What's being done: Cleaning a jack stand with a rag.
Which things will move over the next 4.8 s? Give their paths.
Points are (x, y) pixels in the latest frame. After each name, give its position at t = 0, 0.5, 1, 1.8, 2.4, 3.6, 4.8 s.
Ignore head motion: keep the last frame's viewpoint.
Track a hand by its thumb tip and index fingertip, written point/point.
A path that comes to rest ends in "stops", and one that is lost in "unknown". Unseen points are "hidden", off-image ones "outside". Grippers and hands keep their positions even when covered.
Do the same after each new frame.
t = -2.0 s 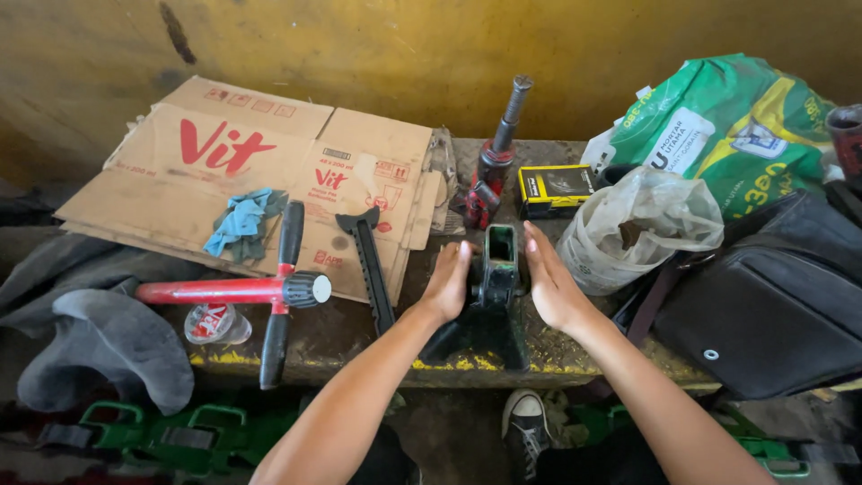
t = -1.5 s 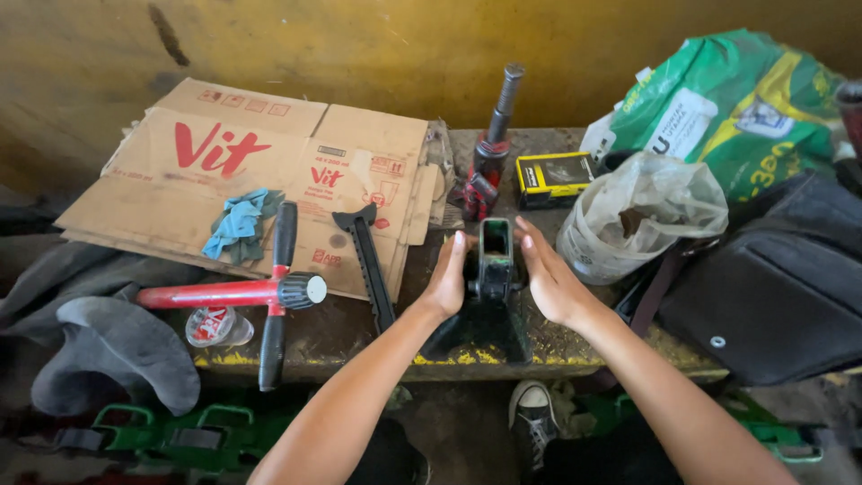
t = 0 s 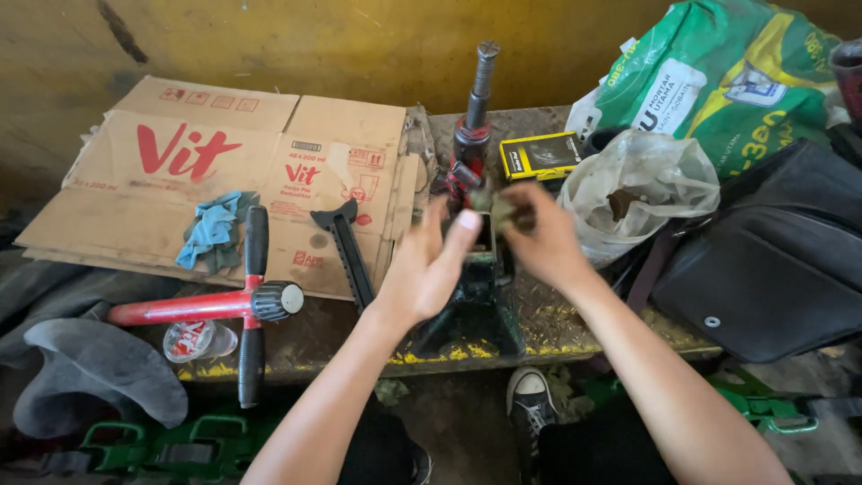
olive-green rag: (504, 213) (504, 218) (514, 189) hidden hidden hidden (510, 201)
dark green jack stand base: (475, 287) (476, 288) (469, 293) (464, 295) (457, 297) stops
left hand: (461, 209)/(453, 183) (498, 244)/(451, 211) (502, 247)/(456, 200) (502, 252)/(468, 195) stops
right hand: (501, 221)/(505, 194) (497, 227)/(488, 210) (526, 198)/(519, 181) (481, 233)/(467, 226) (502, 240)/(505, 236) (501, 238)/(492, 230) (497, 217)/(491, 200)

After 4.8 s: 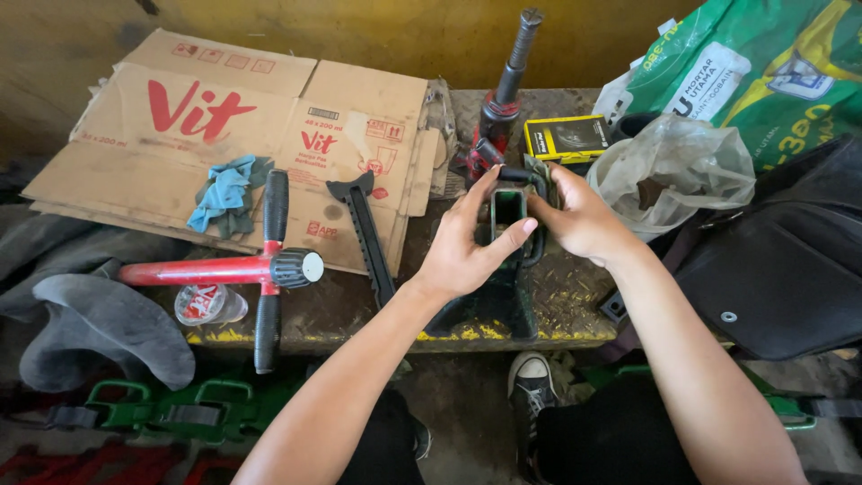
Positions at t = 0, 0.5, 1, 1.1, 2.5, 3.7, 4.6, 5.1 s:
olive-green rag: (539, 182) (553, 251) (556, 267) (561, 263) (550, 189) (533, 198) (535, 230) (536, 247)
left hand: (529, 230)/(498, 170) (526, 229)/(497, 168) (519, 229)/(495, 177) (520, 228)/(494, 174) (520, 231)/(495, 173) (513, 239)/(492, 188) (508, 238)/(489, 188) (512, 238)/(502, 203)
right hand: (524, 197)/(518, 180) (529, 223)/(518, 220) (524, 245)/(529, 255) (527, 236)/(534, 249) (543, 178)/(550, 220) (542, 180)/(515, 187) (507, 226)/(497, 226) (541, 261)/(538, 247)

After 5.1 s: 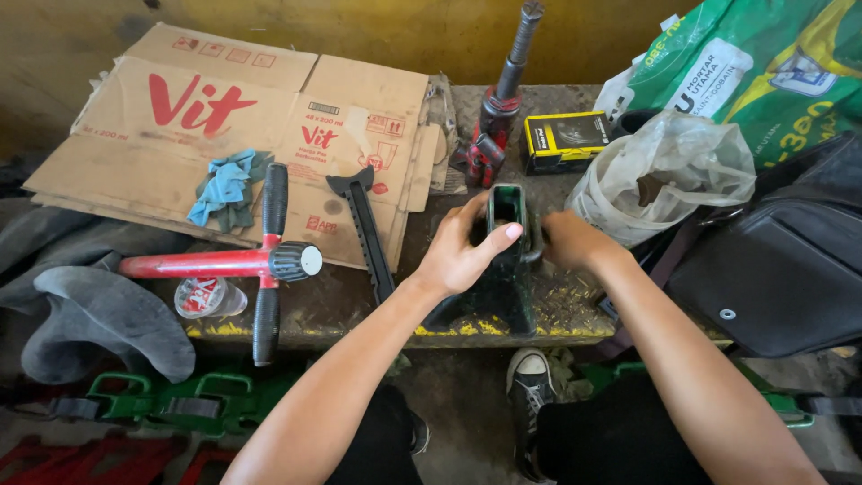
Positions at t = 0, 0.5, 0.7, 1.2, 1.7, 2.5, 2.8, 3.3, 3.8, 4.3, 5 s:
olive-green rag: (541, 240) (550, 301) (546, 325) (503, 315) (535, 355) (467, 243) (465, 234) (465, 214) hidden hidden (486, 284)
left hand: (517, 232)/(507, 196) (518, 232)/(506, 221) (518, 234)/(500, 229) (523, 232)/(496, 229) (510, 238)/(472, 205) (465, 253)/(469, 227) (466, 252)/(463, 215) (463, 212)/(459, 206) (489, 213)/(505, 216) (494, 217)/(494, 225) (494, 290)/(472, 272)
right hand: (546, 254)/(543, 240) (552, 284)/(551, 267) (531, 315)/(544, 320) (516, 290)/(511, 303) (535, 337)/(552, 348) (539, 254)/(538, 242) (519, 247)/(519, 239) (524, 250)/(522, 231) (512, 253)/(508, 230) (550, 205)/(547, 190) (536, 217)/(517, 204)

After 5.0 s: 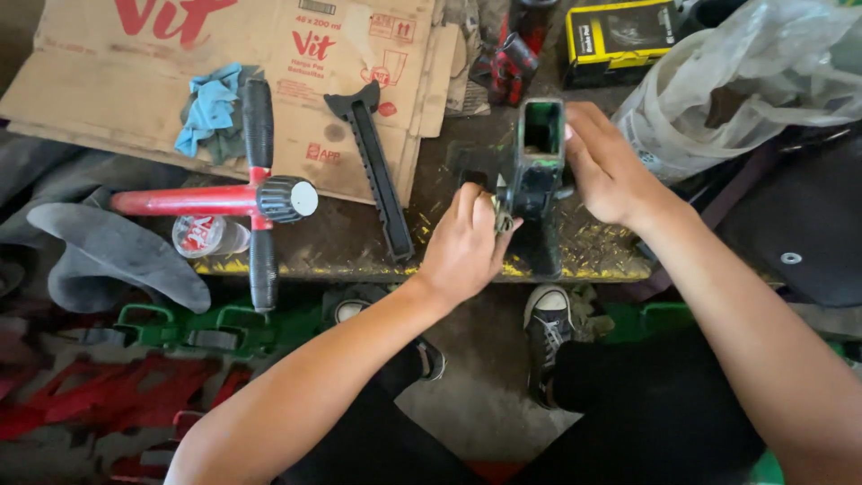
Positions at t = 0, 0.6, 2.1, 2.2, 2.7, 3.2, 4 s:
olive-green rag: (502, 218) (493, 245) (474, 217) (473, 211) (446, 235) (448, 226) (451, 212)
left hand: (511, 225)/(487, 204) (497, 268)/(496, 238) (492, 232)/(462, 186) (491, 227)/(441, 174) (460, 255)/(456, 247) (466, 181)/(446, 170) (449, 230)/(439, 218)
right hand: (569, 135)/(546, 118) (574, 140)/(570, 118) (548, 224)/(578, 239) (545, 223)/(577, 240) (540, 227)/(569, 244) (534, 231)/(569, 245) (538, 222)/(572, 242)

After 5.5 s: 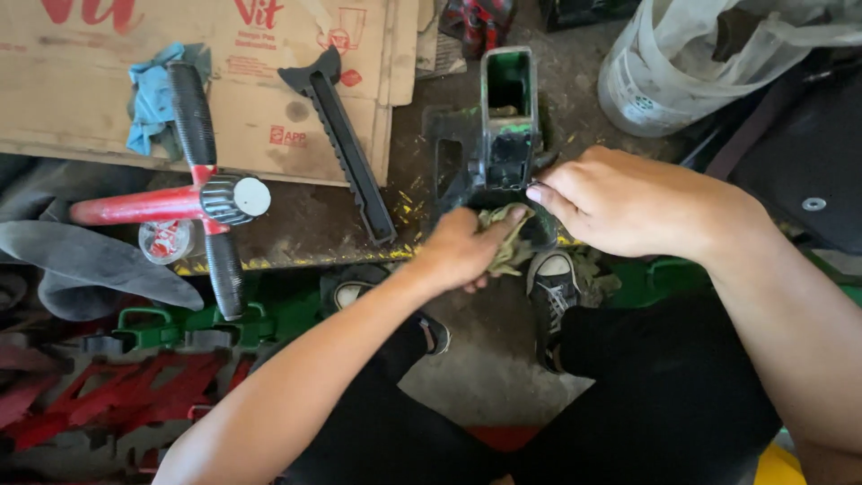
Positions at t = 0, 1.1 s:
left hand: (522, 218)/(493, 259) (547, 264)/(560, 238)

